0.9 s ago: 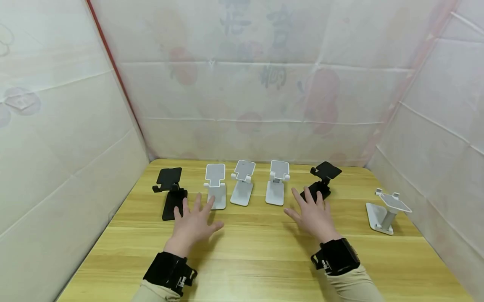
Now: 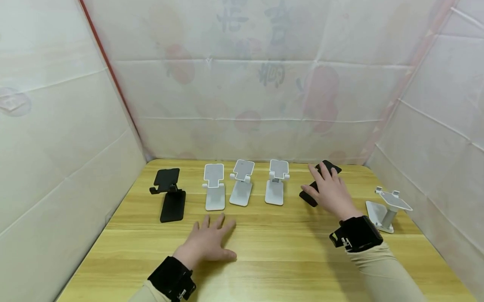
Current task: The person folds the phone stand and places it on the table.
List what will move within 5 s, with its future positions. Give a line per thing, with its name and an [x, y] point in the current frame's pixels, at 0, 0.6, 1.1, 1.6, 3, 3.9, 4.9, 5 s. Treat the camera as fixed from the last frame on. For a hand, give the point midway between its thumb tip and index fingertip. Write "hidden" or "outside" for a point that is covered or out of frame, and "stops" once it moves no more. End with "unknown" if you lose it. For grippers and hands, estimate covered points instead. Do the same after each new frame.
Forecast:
black folding phone stand: [318, 182] [318, 182] [318, 182] [319, 182] [316, 189] [317, 177] [290, 180] [285, 180]
right hand: [306, 177] [322, 169] [334, 167] [336, 169] [323, 175] [327, 159] [302, 161] [297, 164]

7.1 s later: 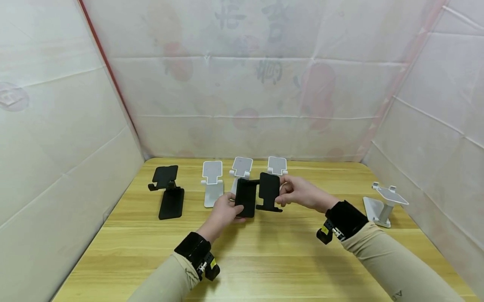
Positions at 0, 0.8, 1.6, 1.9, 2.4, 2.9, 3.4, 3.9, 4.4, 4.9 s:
right hand: [275, 197] [281, 207] [281, 207] [280, 207] [278, 207] [277, 206] [276, 205] [276, 205] [274, 204] [272, 203]

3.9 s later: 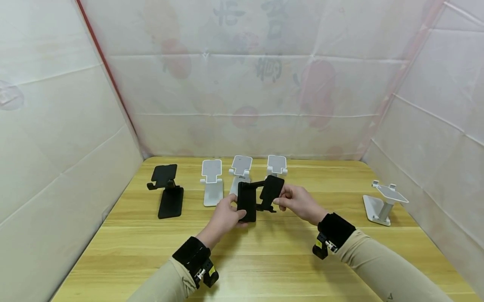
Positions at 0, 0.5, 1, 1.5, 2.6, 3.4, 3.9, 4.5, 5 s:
left hand: [240, 211] [241, 210] [240, 211] [242, 210] [245, 208] [248, 211] [250, 212] [243, 209] [239, 210]
right hand: [275, 204] [274, 203] [272, 202] [271, 199] [270, 193] [270, 189] [270, 186] [265, 187] [269, 189]

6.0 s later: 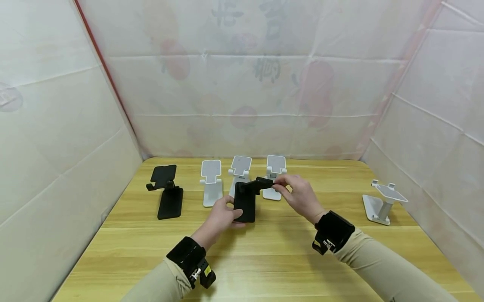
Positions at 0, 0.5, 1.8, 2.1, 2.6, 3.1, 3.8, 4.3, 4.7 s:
left hand: [237, 211] [238, 210] [239, 208] [240, 209] [241, 207] [243, 207] [246, 206] [248, 205] [249, 202]
right hand: [272, 188] [272, 187] [267, 205] [266, 211] [265, 213] [266, 216] [269, 215] stops

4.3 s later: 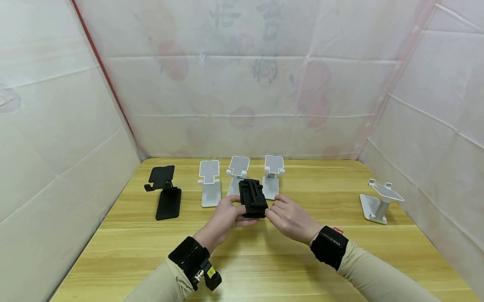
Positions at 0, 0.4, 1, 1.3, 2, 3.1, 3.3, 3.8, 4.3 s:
black folding phone stand: [253, 198] [254, 199] [253, 199] [253, 200] [257, 201] [260, 202] [262, 203] [272, 204] [296, 216]
left hand: [246, 205] [247, 202] [246, 201] [247, 202] [251, 204] [253, 205] [253, 207] [247, 209] [222, 217]
right hand: [267, 213] [267, 211] [264, 215] [266, 209] [263, 210] [267, 211] [269, 211] [281, 210] [304, 220]

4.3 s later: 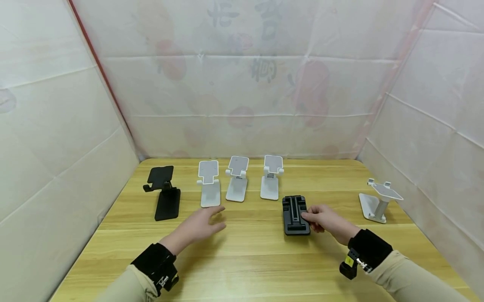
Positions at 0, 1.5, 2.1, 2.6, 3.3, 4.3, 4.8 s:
black folding phone stand: [296, 216] [311, 228] stops
right hand: [304, 220] [320, 235] [321, 236] [320, 226] [302, 193] [277, 170] [275, 170]

